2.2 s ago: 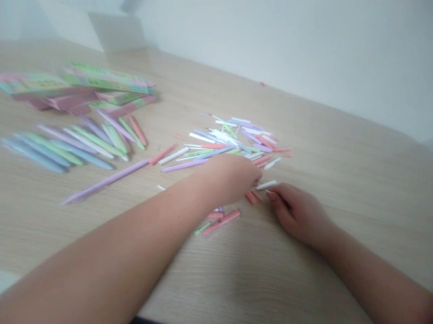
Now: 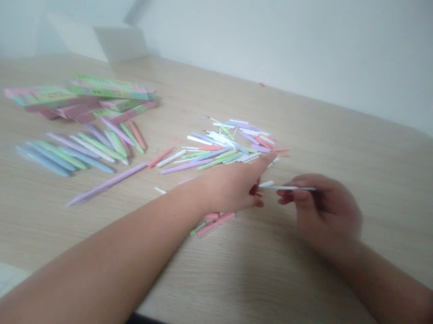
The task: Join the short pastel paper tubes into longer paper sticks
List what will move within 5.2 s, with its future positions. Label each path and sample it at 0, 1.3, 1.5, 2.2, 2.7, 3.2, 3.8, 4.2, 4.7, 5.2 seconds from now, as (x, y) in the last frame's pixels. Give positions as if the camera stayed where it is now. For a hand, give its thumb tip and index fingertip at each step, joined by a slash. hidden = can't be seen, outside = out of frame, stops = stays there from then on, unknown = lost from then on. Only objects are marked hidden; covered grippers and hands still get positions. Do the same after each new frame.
thin white refill stick: (288, 188) (294, 174) (285, 177) (276, 181) (298, 199) (292, 180) (273, 191) (284, 229) (274, 204) hidden
short purple tube: hidden hidden hidden (244, 193) (238, 192) (234, 192) (235, 191) (240, 179) (247, 187) (271, 172)
right hand: (294, 191)/(294, 185) (292, 177)/(291, 174) (286, 179)/(283, 177) (283, 179)/(281, 178) (290, 205)/(289, 198) (323, 172)/(321, 172) (288, 188)/(290, 188) (271, 192)/(270, 202) (258, 200)/(253, 206) (285, 176)/(282, 180)

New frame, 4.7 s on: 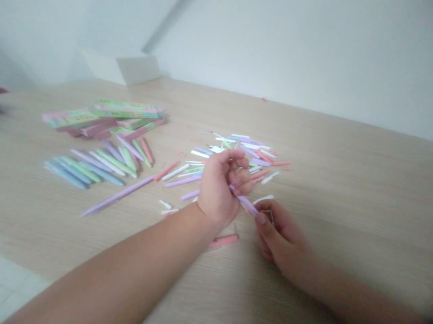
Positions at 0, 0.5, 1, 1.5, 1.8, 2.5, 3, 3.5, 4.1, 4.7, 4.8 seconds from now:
thin white refill stick: (272, 220) hidden hidden hidden hidden (297, 218) (313, 212) (308, 220) (297, 231) (297, 230) hidden
short purple tube: (245, 202) (271, 186) (283, 177) (283, 182) (279, 182) (259, 195) (254, 194) (240, 194) stops
left hand: (240, 151)/(243, 159) (227, 166)/(231, 167) (227, 175)/(228, 170) (239, 182)/(243, 179) (244, 185)/(245, 182) (256, 199)/(252, 199) (248, 198)/(247, 197) (227, 164)/(222, 168) (209, 171)/(213, 172) (214, 174)/(213, 174) (217, 172)/(215, 172)
right hand: (256, 216)/(252, 221) (284, 190)/(282, 195) (296, 184)/(292, 182) (305, 192)/(295, 184) (300, 191)/(294, 184) (272, 205)/(269, 196) (284, 202)/(282, 187) (317, 195)/(296, 197) (300, 205)/(281, 208) (291, 208)/(275, 209) (290, 208)/(274, 209)

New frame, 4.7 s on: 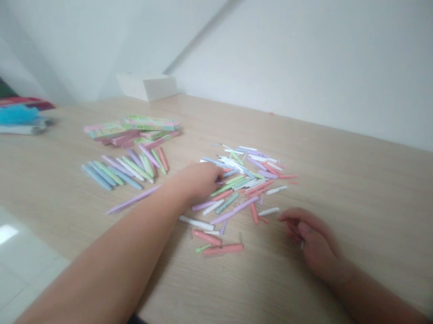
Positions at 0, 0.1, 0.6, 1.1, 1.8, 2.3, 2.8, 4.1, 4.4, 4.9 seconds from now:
thin white refill stick: (302, 244) hidden hidden hidden hidden hidden (304, 240) (302, 233) stops
pastel blue tube: (212, 161) (212, 161) (212, 161) (212, 161) (212, 161) (212, 161) hidden (219, 157) (216, 153) (202, 151)
left hand: (221, 183)/(220, 183) (224, 182)/(223, 182) (228, 177)/(224, 178) (226, 178)/(226, 176) (243, 220)/(237, 209) (236, 187)/(231, 190) (221, 172)/(219, 171) (218, 164)/(221, 158) (216, 153)/(216, 155) (207, 141)/(208, 144)
right hand: (296, 221)/(281, 221) (295, 221)/(279, 221) (294, 222)/(279, 221) (293, 223)/(280, 224) (292, 223)/(280, 227) (293, 224)/(280, 227) (297, 217)/(286, 222) (292, 209)/(285, 216) stops

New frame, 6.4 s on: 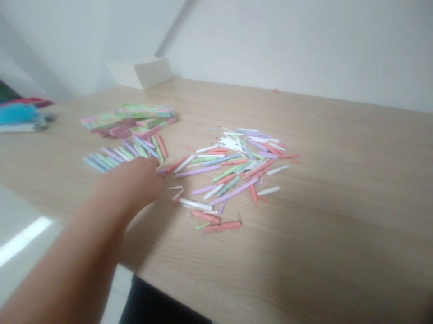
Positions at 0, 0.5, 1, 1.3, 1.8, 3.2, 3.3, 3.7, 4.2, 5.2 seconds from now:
thin white refill stick: hidden hidden (332, 259) (303, 220) (300, 221) hidden hidden (304, 215) (303, 215) hidden
short purple tapered tube: (224, 198) (224, 198) (224, 198) (224, 198) hidden hidden hidden (244, 198) hidden hidden
long purple joined stick: (154, 173) (161, 172) (150, 172) (143, 172) stops

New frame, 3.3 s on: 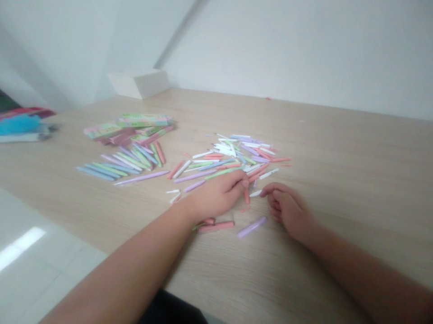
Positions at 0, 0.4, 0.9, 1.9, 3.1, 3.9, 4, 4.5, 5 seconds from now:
short purple tapered tube: hidden (236, 199) hidden hidden hidden hidden (229, 206) stops
small thin purple insert: hidden hidden hidden (273, 189) (276, 189) (257, 192) stops
left hand: (246, 183)/(248, 196) (242, 206)/(242, 208) (275, 238)/(266, 221) (246, 189)/(251, 191) (242, 190)/(241, 193) (259, 187)/(256, 187) (259, 186)/(255, 187) (262, 190)/(255, 191) (259, 191)/(255, 192)
right hand: (271, 195)/(263, 197) (277, 187)/(273, 191) (277, 187)/(271, 190) unknown

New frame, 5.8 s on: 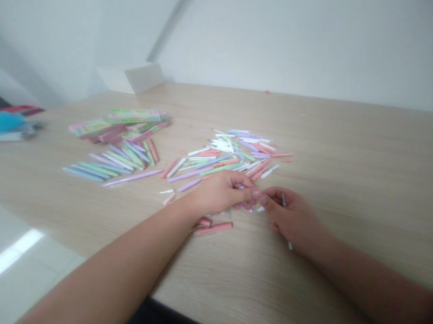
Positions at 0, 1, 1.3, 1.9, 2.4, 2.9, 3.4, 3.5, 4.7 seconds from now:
thin white refill stick: (287, 221) (284, 208) (287, 219) (282, 216) (286, 214) (301, 201) (301, 212) (299, 212) (290, 226)
short purple tapered tube: hidden (222, 215) (228, 206) (236, 190) (240, 188) (250, 191) (252, 178) (248, 175) (246, 198)
small thin purple insert: hidden hidden (254, 192) (248, 204) (251, 201) (263, 191) hidden hidden hidden
left hand: (263, 193)/(258, 197) (266, 198)/(262, 204) (254, 174)/(256, 182) (237, 181)/(233, 169) (240, 176)/(234, 168) (248, 195)/(257, 195) (255, 193)/(261, 193) (254, 188)/(259, 193) (247, 197)/(264, 200)
right hand: (256, 194)/(257, 203) (254, 201)/(253, 205) (258, 196)/(258, 199) (254, 210)/(253, 211) (257, 207)/(259, 210) (270, 191)/(269, 194) (287, 191)/(276, 188) (286, 193)/(276, 189) (284, 205)/(270, 206)

